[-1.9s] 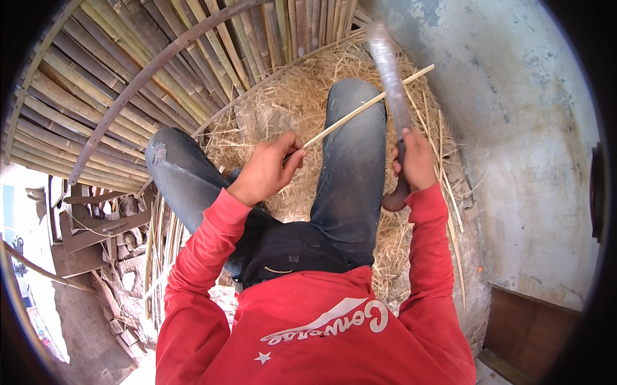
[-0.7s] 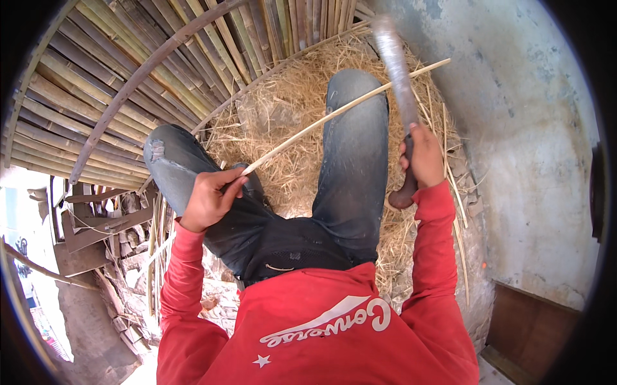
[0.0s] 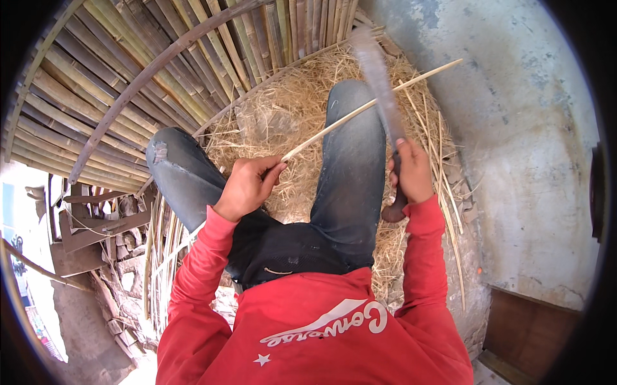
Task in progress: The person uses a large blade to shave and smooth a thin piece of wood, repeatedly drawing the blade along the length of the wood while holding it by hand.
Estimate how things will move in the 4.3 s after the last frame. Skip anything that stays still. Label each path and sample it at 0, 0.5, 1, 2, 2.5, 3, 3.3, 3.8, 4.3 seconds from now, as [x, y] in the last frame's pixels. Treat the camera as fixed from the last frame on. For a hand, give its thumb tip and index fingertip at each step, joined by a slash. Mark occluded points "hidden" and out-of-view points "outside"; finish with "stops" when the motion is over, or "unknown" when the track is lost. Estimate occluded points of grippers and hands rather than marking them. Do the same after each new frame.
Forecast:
machete with dark wooden handle: [389, 116] [413, 110] [371, 120] [422, 97] [436, 103] [415, 105] [427, 109] [416, 106] [397, 110]
thin pale bamboo strip: [304, 146] [308, 141] [309, 137] [295, 145] [303, 146] [305, 146] [305, 149] [305, 147] [317, 144]
left hand: [282, 165]/[282, 165] [297, 156]/[294, 152] [298, 151]/[296, 144] [241, 187]/[244, 174] [247, 183]/[253, 171] [249, 182]/[253, 172] [255, 182]/[257, 172] [262, 179]/[263, 168] [289, 169]/[289, 160]
right hand: [396, 141]/[388, 152] [413, 131]/[405, 140] [389, 139]/[381, 150] [423, 110]/[416, 119] [432, 120]/[425, 131] [413, 123]/[408, 134] [423, 125]/[417, 134] [413, 121]/[407, 131] [403, 127]/[399, 139]

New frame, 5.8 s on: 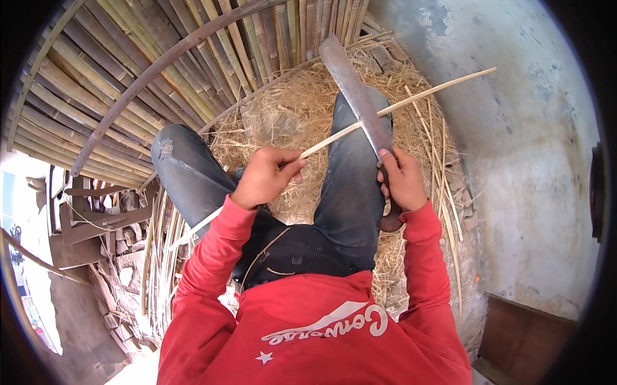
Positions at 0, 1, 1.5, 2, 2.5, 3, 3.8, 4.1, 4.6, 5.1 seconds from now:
machete with dark wooden handle: [372, 127] [453, 103] [421, 107] [398, 113] [393, 116] [372, 130] [415, 119] [386, 115] [388, 120] [382, 117]
thin pale bamboo strip: [326, 142] [301, 152] [297, 150] [299, 151] [301, 153] [311, 151] [317, 148] [320, 147] [327, 144] [338, 143]
left hand: [302, 164]/[303, 166] [242, 194]/[246, 188] [238, 192]/[240, 183] [239, 189]/[243, 180] [247, 189]/[248, 179] [268, 181]/[268, 171] [276, 179]/[274, 177] [323, 156]/[318, 136] [337, 138]/[338, 135] [339, 153]/[334, 140]
right hand: [391, 147]/[388, 160] [447, 112]/[442, 121] [420, 121]/[416, 130] [406, 133]/[402, 144] [396, 134]/[393, 144] [388, 150]/[385, 162] [410, 140]/[406, 146] [383, 141]/[383, 145] stops

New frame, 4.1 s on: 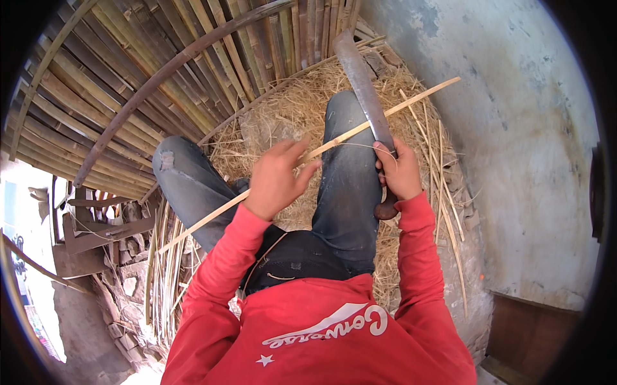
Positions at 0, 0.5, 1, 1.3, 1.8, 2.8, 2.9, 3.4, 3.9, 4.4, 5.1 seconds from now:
machete with dark wooden handle: [376, 119] [378, 124] [373, 121] [337, 140] [331, 136] [382, 101] [340, 123] [335, 133] [348, 102] [440, 82] [393, 95]
thin pale bamboo strip: [312, 154] [319, 151] [330, 150] [329, 154] [323, 157] [300, 167] [304, 165] [326, 153] [311, 157] [284, 172] [318, 151]
left hand: [316, 163]/[310, 143] [328, 145]/[329, 142] [331, 159]/[326, 147] [330, 159]/[328, 158] [319, 163]/[313, 178] [280, 185]/[284, 191] [292, 180]/[289, 184] [324, 161]/[320, 156] [308, 167]/[307, 160] [276, 187]/[276, 177] [315, 161]/[314, 153]
right hand: [375, 145]/[375, 149] [376, 146]/[375, 148] [375, 149]/[378, 150] [368, 163]/[382, 155] [354, 164]/[381, 158] [396, 132]/[408, 138] [367, 148]/[387, 147] [360, 162]/[385, 163] [370, 137]/[391, 138] [436, 111]/[439, 124] [399, 133]/[414, 146]

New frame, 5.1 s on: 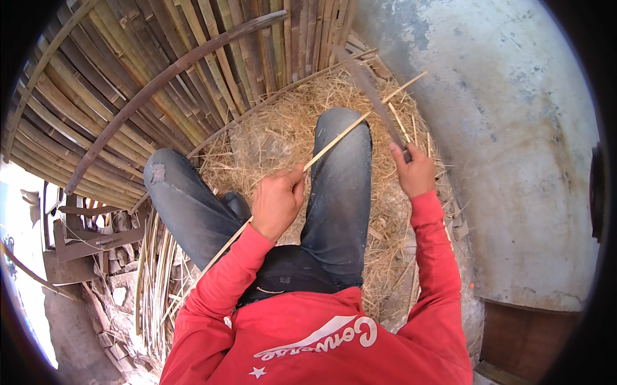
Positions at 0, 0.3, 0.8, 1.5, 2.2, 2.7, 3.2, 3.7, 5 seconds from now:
machete with dark wooden handle: [381, 111] [324, 148] [321, 148] [413, 113] [318, 153] [421, 116] [313, 160] [392, 107] [378, 125]
thin pale bamboo strip: [306, 167] [306, 171] [292, 185] [259, 213] [281, 201] [249, 219] [289, 189] [271, 204] [271, 192]
left hand: [303, 177]/[302, 169] [302, 180]/[302, 172] [284, 199]/[284, 190] [247, 232]/[248, 226] [278, 211]/[283, 214] [236, 239]/[243, 242] [293, 192]/[284, 210] [270, 211]/[273, 219] [266, 202]/[272, 204]
right hand: [385, 149]/[400, 160] [356, 176]/[376, 174] [355, 175]/[376, 169] [409, 127]/[419, 138] [346, 178]/[371, 175] [419, 123]/[427, 135] [345, 181]/[368, 176] [398, 136]/[410, 142] [387, 141]/[380, 155]

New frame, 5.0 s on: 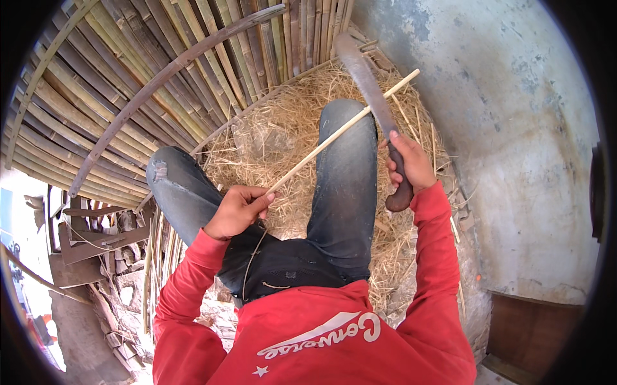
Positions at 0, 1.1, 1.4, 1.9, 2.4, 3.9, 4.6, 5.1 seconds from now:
machete with dark wooden handle: [384, 116] [400, 113] [387, 119] [398, 118] [387, 124] [338, 165] [330, 159] [327, 159]
thin pale bamboo strip: [278, 185] [281, 178] [282, 179] [283, 177] [289, 171] [297, 167] [302, 175] [306, 177]
left hand: [272, 195]/[279, 197] [276, 189]/[277, 192] [278, 189]/[279, 191] [282, 186]/[278, 196] [288, 180]/[282, 192] [281, 186]/[279, 182] [292, 189]/[296, 196] [297, 187]/[305, 193]
right hand: [394, 132]/[386, 146] [400, 129]/[393, 142] [392, 138]/[385, 152] [398, 137]/[390, 150] [394, 143]/[385, 158] [364, 180]/[360, 194] [352, 206]/[360, 201] [349, 192]/[373, 186]

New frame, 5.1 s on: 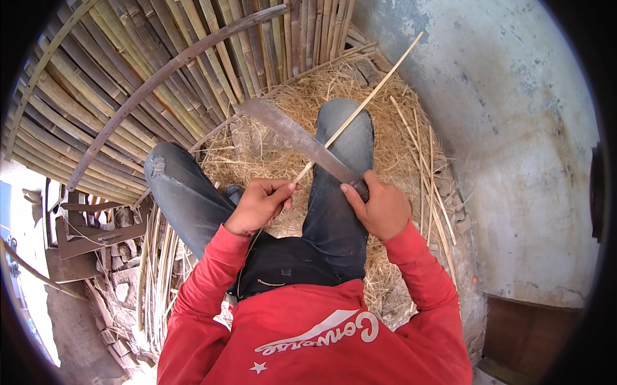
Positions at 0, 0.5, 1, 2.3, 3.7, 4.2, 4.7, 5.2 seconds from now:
machete with dark wooden handle: [323, 157] [347, 130] [330, 142] [369, 99] [397, 114] [318, 149] [309, 155] [309, 151]
thin pale bamboo strip: [302, 174] [297, 181] [298, 183] [289, 188] [272, 202] [304, 185] [294, 192] [285, 201]
left hand: [293, 184]/[300, 191] [285, 192]/[294, 199] [287, 191]/[298, 198] [275, 198]/[288, 207] [248, 234]/[249, 233] [302, 189]/[307, 189] [287, 198]/[299, 210] [274, 209]/[287, 221]
right hand: [344, 190]/[368, 184] [367, 161]/[384, 167] [359, 170]/[378, 173] [379, 127]/[393, 138] [406, 125]/[406, 137] [354, 174]/[375, 172] [348, 172]/[374, 168] [353, 162]/[370, 158]

